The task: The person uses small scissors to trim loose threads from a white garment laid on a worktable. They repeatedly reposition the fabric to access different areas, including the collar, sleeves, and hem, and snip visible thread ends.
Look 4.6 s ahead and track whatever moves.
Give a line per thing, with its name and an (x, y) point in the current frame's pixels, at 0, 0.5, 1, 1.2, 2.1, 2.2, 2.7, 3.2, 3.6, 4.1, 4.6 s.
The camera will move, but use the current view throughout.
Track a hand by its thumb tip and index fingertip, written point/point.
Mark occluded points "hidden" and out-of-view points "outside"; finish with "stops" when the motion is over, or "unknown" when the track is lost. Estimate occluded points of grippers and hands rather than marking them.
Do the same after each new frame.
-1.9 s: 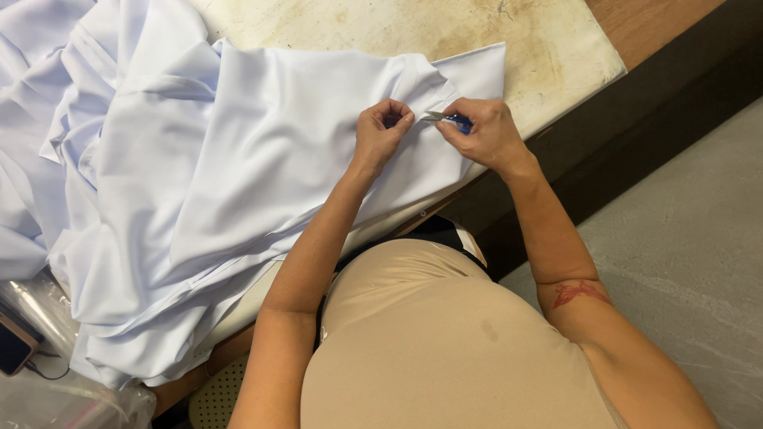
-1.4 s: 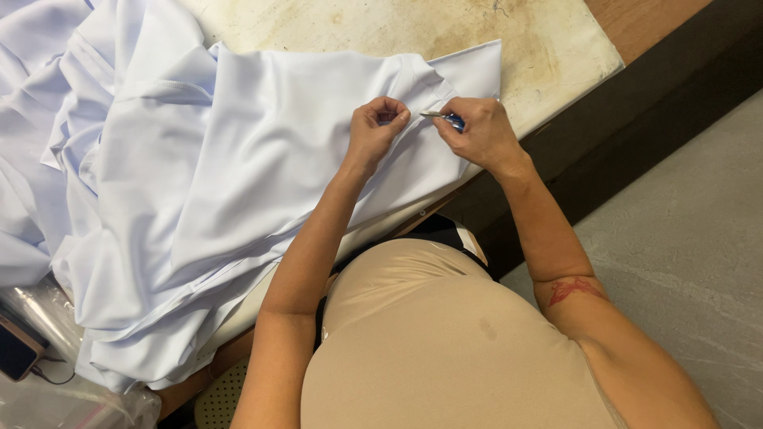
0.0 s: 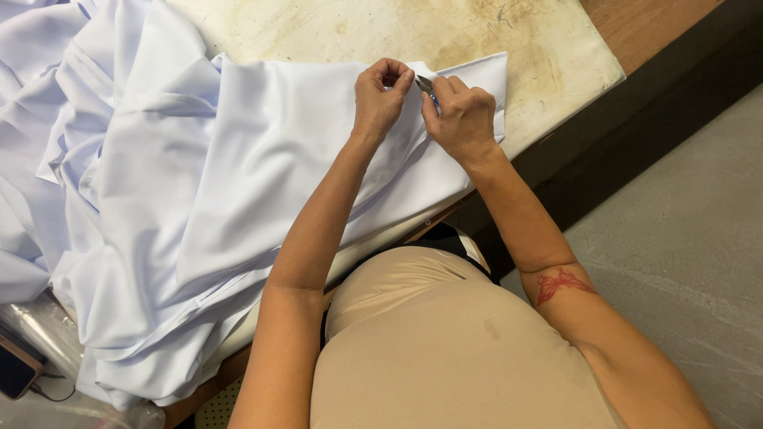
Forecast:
blue-handled thread snips: (430, 93) (467, 73) (442, 69) (440, 72) (443, 71) (440, 72) (430, 95) (429, 93) (425, 93) (431, 90) (433, 97)
left hand: (410, 72)/(408, 79) (424, 147)/(426, 147) (426, 92)/(408, 89) (419, 89)/(412, 92) (411, 85)/(411, 94) stops
right hand: (426, 94)/(436, 88) (454, 67)/(465, 63) (428, 77)/(431, 80) (428, 81)/(430, 82) (427, 81)/(432, 81) (423, 72)/(430, 74) (423, 98)/(442, 98) (425, 98)/(444, 99) (421, 97)/(439, 101) (427, 94)/(444, 93) (432, 101)/(448, 98)

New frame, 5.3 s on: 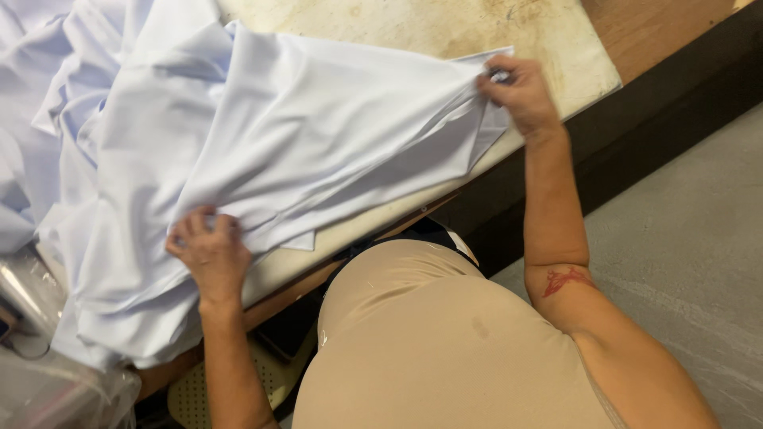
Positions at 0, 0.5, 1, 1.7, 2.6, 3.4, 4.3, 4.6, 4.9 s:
blue-handled thread snips: (497, 75) hidden hidden (426, 87) (397, 138) (395, 134) (413, 143) (409, 144) (405, 140)
white garment: (250, 167) (262, 170) (212, 184) (195, 206) (208, 192) stops
left hand: (247, 230)/(238, 220) (223, 299)/(221, 275) (143, 209)/(81, 174) (368, 158)/(369, 139) (382, 128)/(379, 130) (383, 131)/(381, 134) (379, 142)/(381, 141) (382, 146)/(383, 149) (391, 163)/(391, 165)

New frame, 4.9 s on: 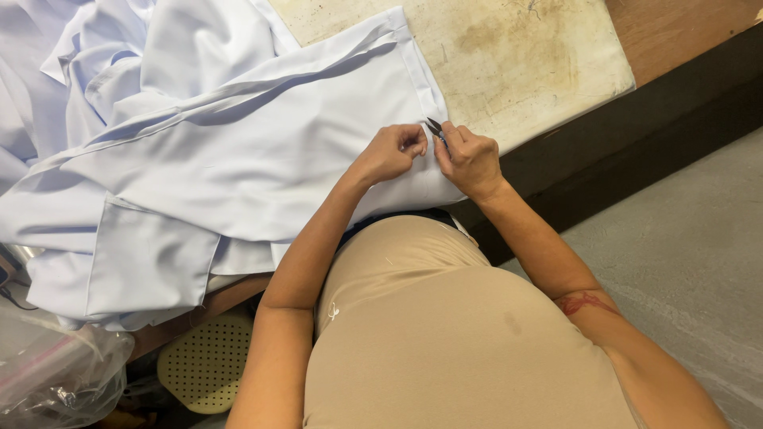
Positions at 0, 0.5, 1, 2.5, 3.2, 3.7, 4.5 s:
blue-handled thread snips: (439, 132) (451, 133) (475, 120) (438, 130) (456, 122) (459, 105) (466, 115)
left hand: (421, 154)/(421, 156) (411, 165)/(419, 164) (428, 104)/(428, 98) (424, 114)/(421, 119) (422, 94)/(425, 84) (431, 127)/(432, 71) (426, 112)/(424, 110)
right hand: (438, 138)/(445, 122) (450, 131)/(457, 119) (462, 115)/(465, 115) (433, 134)/(448, 140) (440, 125)/(457, 123) (448, 119)/(461, 100) (446, 112)/(459, 100)

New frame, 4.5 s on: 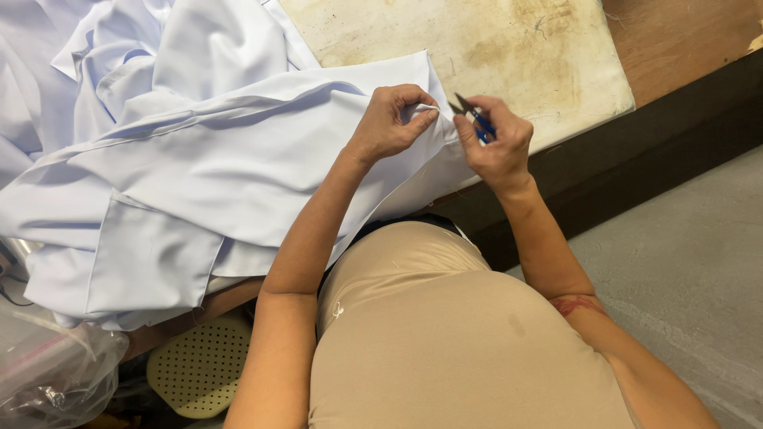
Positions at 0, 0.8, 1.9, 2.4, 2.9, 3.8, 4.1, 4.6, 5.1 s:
blue-handled thread snips: (476, 118) (472, 131) (448, 110) (458, 103) (468, 126) (451, 141) (451, 143) (456, 112) (445, 125)
left hand: (436, 115)/(434, 113) (437, 119)/(433, 119) (419, 130)/(417, 133) (440, 142)/(418, 111) (425, 131)/(419, 131) (421, 135)/(417, 136) (420, 135)/(420, 134) (430, 137)/(427, 134) (420, 130)/(420, 125)
right hand: (456, 115)/(469, 104) (458, 123)/(460, 119) (434, 118)/(439, 111) (444, 116)/(447, 108) (448, 124)/(459, 119) (436, 139)/(449, 136) (437, 137)/(449, 138) (449, 116)/(448, 121) (430, 123)/(434, 114)

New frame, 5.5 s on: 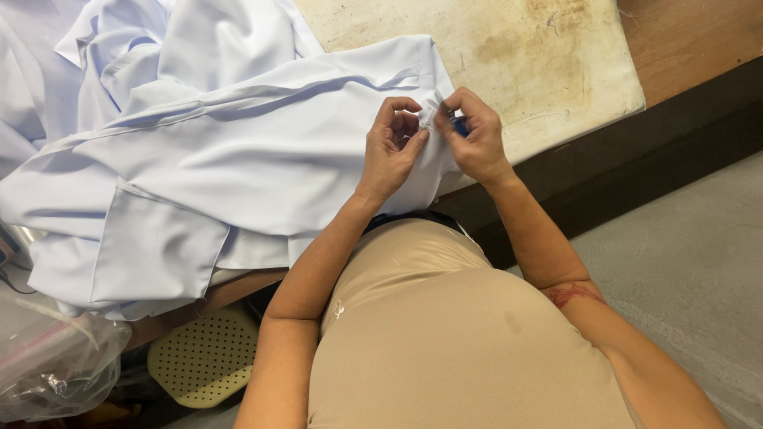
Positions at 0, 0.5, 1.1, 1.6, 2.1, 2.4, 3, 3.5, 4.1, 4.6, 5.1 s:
blue-handled thread snips: (453, 117) (448, 112) (474, 88) (444, 115) (459, 73) (442, 85) (442, 93) (437, 99) (437, 77) (438, 84) (454, 93)
left hand: (429, 133)/(420, 110) (420, 125)/(417, 101) (404, 111)/(400, 84) (403, 111)/(401, 82) (398, 107)/(394, 77) (379, 102)/(378, 73) (393, 137)/(390, 128) (385, 112)/(385, 117) (401, 102)/(397, 93) (397, 92)/(399, 95) (349, 188)/(362, 157)
right hand: (442, 116)/(445, 118) (428, 112)/(437, 98) (460, 80)/(468, 83) (426, 113)/(438, 118) (451, 77)/(446, 87) (432, 101)/(434, 104) (433, 90)/(439, 89) (425, 101)/(428, 98) (425, 80)/(427, 77) (434, 84)/(428, 89) (442, 111)/(450, 105)

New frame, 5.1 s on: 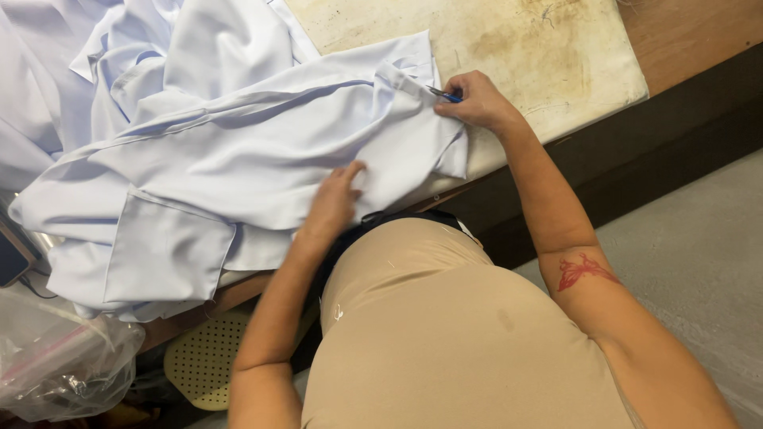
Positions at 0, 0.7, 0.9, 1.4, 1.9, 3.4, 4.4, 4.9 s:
blue-handled thread snips: (447, 95) (394, 80) (383, 85) (405, 131) (472, 95) (440, 122) (446, 84) (409, 156)
white garment: (244, 160) (223, 172) stops
left hand: (348, 193)/(359, 162) (315, 181)/(315, 141) (377, 155)/(369, 128) (388, 158)/(373, 126) (386, 157)/(375, 132) (398, 149)/(390, 135) (402, 131)/(397, 135) (386, 129)/(385, 133)
right hand: (436, 113)/(444, 107) (381, 86)/(388, 91) (371, 89)/(372, 97) (399, 148)/(407, 136) (457, 94)/(460, 91) (425, 127)/(426, 119) (428, 98)/(419, 115) (408, 140)/(403, 165)

